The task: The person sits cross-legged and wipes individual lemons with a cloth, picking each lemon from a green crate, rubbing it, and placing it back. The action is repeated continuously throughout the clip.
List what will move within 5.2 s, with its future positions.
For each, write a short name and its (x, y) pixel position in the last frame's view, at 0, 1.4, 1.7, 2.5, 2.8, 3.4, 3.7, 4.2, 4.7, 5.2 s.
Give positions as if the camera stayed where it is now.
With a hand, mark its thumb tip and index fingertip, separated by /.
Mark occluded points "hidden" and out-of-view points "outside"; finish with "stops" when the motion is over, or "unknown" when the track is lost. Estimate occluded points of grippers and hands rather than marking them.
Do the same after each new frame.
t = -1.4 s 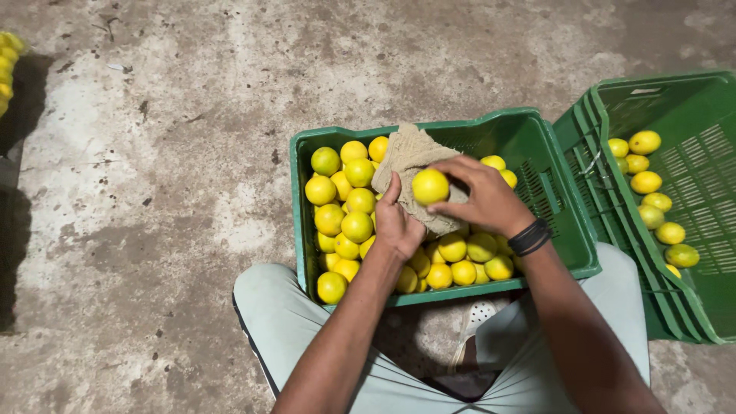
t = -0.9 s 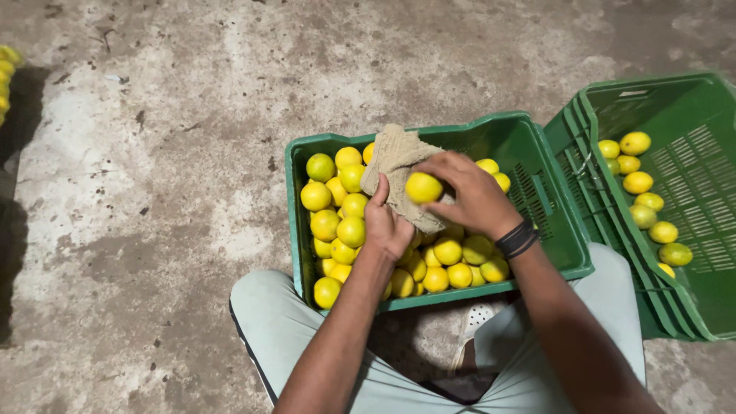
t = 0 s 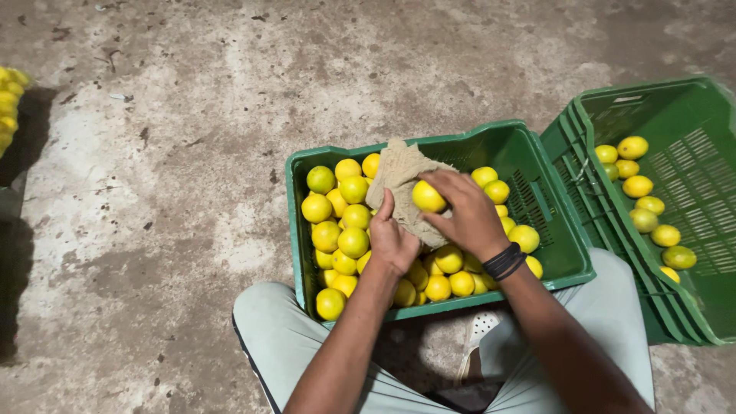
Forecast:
beige cloth: (403, 179) (406, 184) (402, 188) (388, 181) (376, 183) (388, 183) (406, 191) (415, 181) (406, 180) (407, 188)
yellow lemon: (429, 195) (424, 214) (416, 217) (680, 169) hidden hidden hidden hidden hidden hidden
yellow-green lemon with a brown spot: hidden (468, 192) (468, 192) (468, 192) (468, 192) (483, 198) (486, 165) (429, 214) (422, 210) (421, 211)
left hand: (387, 188)/(413, 175) (388, 192)/(412, 184) (384, 196)/(412, 187) (348, 181)/(375, 164) (336, 182)/(357, 164) (351, 179)/(372, 162) (370, 184)/(395, 170) (402, 188)/(424, 183) (395, 187)/(420, 181) (394, 196)/(415, 184)
right hand: (418, 218)/(418, 175) (415, 228)/(423, 195) (416, 228)/(421, 201) (635, 168)/(643, 163) (515, 183)/(516, 173) (467, 201)/(462, 189) (491, 172)/(483, 145) (429, 230)/(438, 195) (418, 221)/(426, 185) (418, 229)/(428, 191)

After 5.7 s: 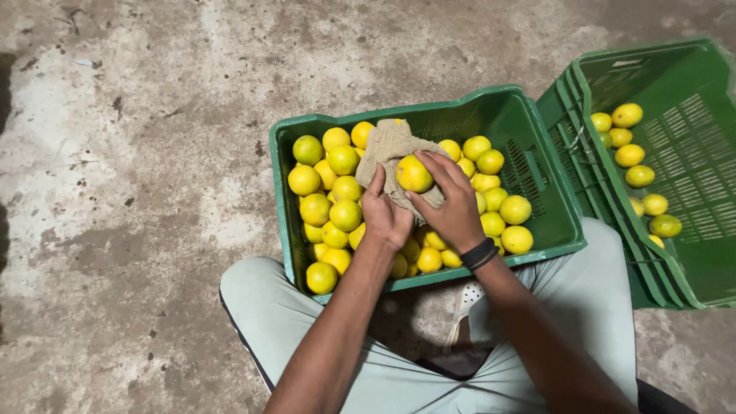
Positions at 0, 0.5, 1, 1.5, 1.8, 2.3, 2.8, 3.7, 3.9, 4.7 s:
beige cloth: (392, 158) (393, 145) (382, 138) (376, 136) (382, 137) (383, 138) (385, 138) (388, 144) stops
yellow-green lemon with a brown spot: (415, 173) (411, 167) (403, 158) (397, 150) (406, 159) (402, 166) (408, 157) (415, 168) (422, 162) (410, 179)
left hand: (379, 164)/(400, 149) (376, 159)/(394, 144) (361, 153)/(384, 136) (356, 151)/(381, 132) (366, 154)/(392, 138) (364, 156)/(388, 139) (362, 155)/(388, 137) (369, 158)/(399, 140) (375, 159)/(402, 143) (375, 157)/(400, 146)
right hand: (408, 195)/(419, 154) (408, 186)/(420, 149) (401, 180)/(406, 135) (398, 178)/(406, 134) (399, 179)/(407, 138) (400, 188)/(406, 146) (407, 181)/(413, 139) (410, 187)/(416, 138) (410, 183)/(420, 143) (411, 198)/(405, 154)

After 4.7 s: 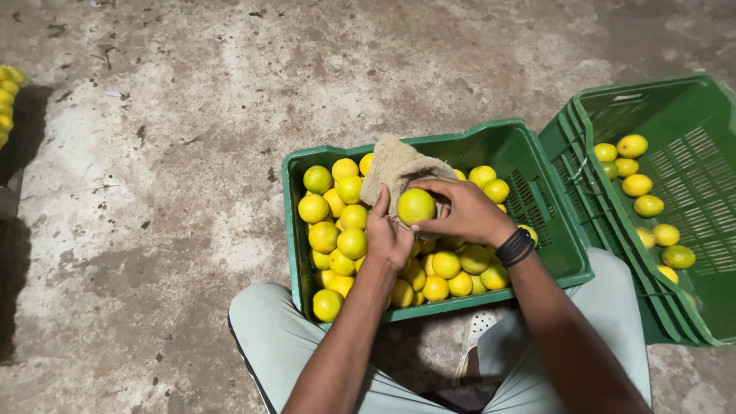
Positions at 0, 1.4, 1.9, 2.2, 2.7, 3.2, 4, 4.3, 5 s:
beige cloth: (399, 173) (411, 180) (418, 178) (411, 179) (415, 186) (415, 186) (415, 188) (415, 183) (404, 181)
yellow-green lemon with a brown spot: (416, 207) (440, 194) (432, 206) (436, 192) (434, 204) (432, 212) (443, 199) (435, 209) (447, 182)
left hand: (383, 184)/(407, 174) (406, 188)/(425, 178) (406, 185)/(433, 181) (399, 184)/(427, 175) (404, 188)/(429, 180) (402, 191)/(427, 184) (404, 194)/(426, 184) (401, 194)/(425, 185) (389, 185)/(411, 173)
right hand: (418, 225)/(412, 182) (427, 212)/(443, 176) (435, 217)/(437, 185) (440, 210)/(440, 167) (438, 224)/(437, 183) (430, 224)/(436, 184) (438, 220)/(453, 181) (442, 227)/(444, 188) (437, 204)/(447, 166)

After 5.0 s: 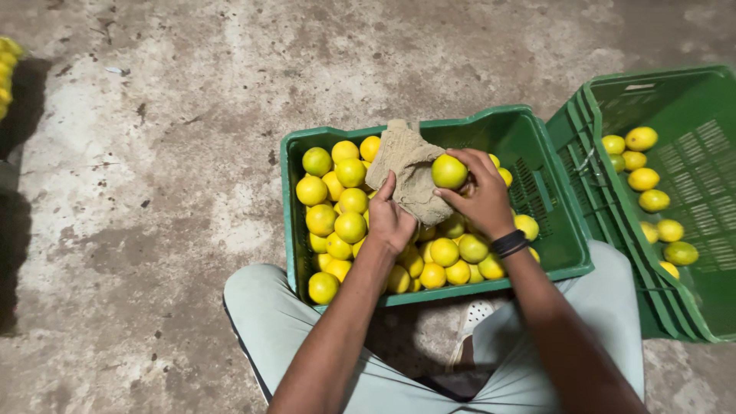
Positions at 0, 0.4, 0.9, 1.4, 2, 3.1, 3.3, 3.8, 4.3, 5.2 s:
yellow-green lemon with a brown spot: (450, 170) (442, 165) (430, 179) (411, 191) (621, 134) hidden hidden hidden hidden hidden
bright yellow lemon: (458, 167) (458, 167) (458, 167) (458, 167) (458, 167) (485, 166) (467, 169) (426, 206) (421, 201) (415, 182)
left hand: (390, 171)/(414, 160) (390, 168)/(417, 158) (394, 171)/(416, 159) (382, 170)/(406, 160) (368, 162)/(392, 148) (381, 169)/(393, 156) (389, 175)/(406, 163) (397, 178)/(420, 169) (394, 180)/(419, 171) (389, 174)/(410, 160)
right hand: (439, 192)/(450, 153) (439, 187)/(446, 148) (421, 198)/(421, 159) (413, 204)/(411, 169) (606, 146)/(641, 124) (476, 184)/(474, 153) (466, 197)/(458, 154) (425, 221)/(426, 191) (424, 220)/(421, 186) (414, 202)/(423, 162)

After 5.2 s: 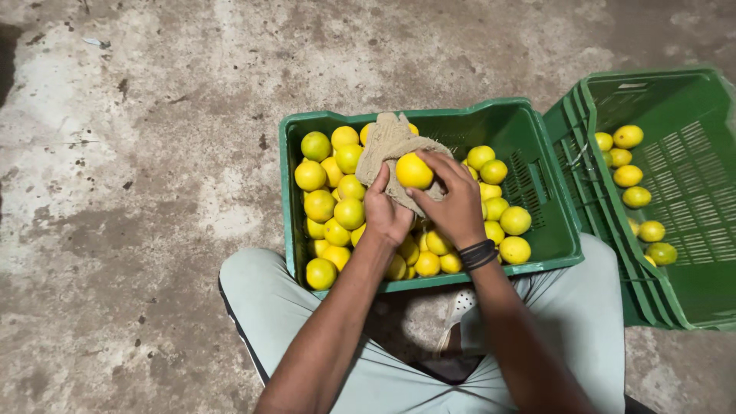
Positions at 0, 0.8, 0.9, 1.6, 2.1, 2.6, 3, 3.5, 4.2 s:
beige cloth: (394, 152) (407, 151) (405, 155) (401, 141) (403, 142) (399, 143) (404, 158) (408, 158) (413, 160)
bright yellow lemon: (414, 170) (432, 172) (436, 166) (410, 180) (402, 187) (407, 185) (432, 154) (444, 157) (436, 191)
left hand: (383, 163)/(404, 149) (392, 163)/(416, 150) (393, 165)/(415, 149) (382, 151)/(414, 144) (376, 151)/(407, 148) (383, 155)/(417, 151) (392, 159)/(412, 144) (397, 161)/(416, 149) (403, 167)/(427, 159)
right hand: (408, 192)/(420, 151) (446, 178)/(464, 151) (423, 193)/(448, 153) (415, 202)/(414, 160) (402, 207)/(396, 167) (411, 201)/(404, 163) (428, 177)/(444, 135) (435, 178)/(448, 140) (429, 208)/(431, 173)

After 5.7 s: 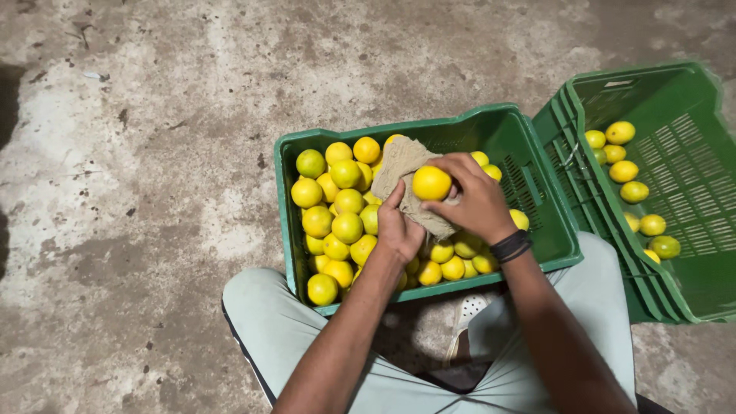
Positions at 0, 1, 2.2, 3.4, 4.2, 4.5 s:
bright yellow lemon: (431, 184) (416, 202) (417, 192) (419, 185) (410, 212) (592, 147)
left hand: (400, 180)/(422, 170) (389, 180)/(411, 169) (385, 180)/(405, 169) (384, 183)/(403, 171) (381, 184)/(408, 179) (376, 178)/(401, 166)
right hand: (426, 203)/(435, 161) (415, 223)/(415, 179) (403, 209)/(428, 178) (415, 205)/(422, 164) (408, 230)/(402, 192) (570, 166)/(599, 146)

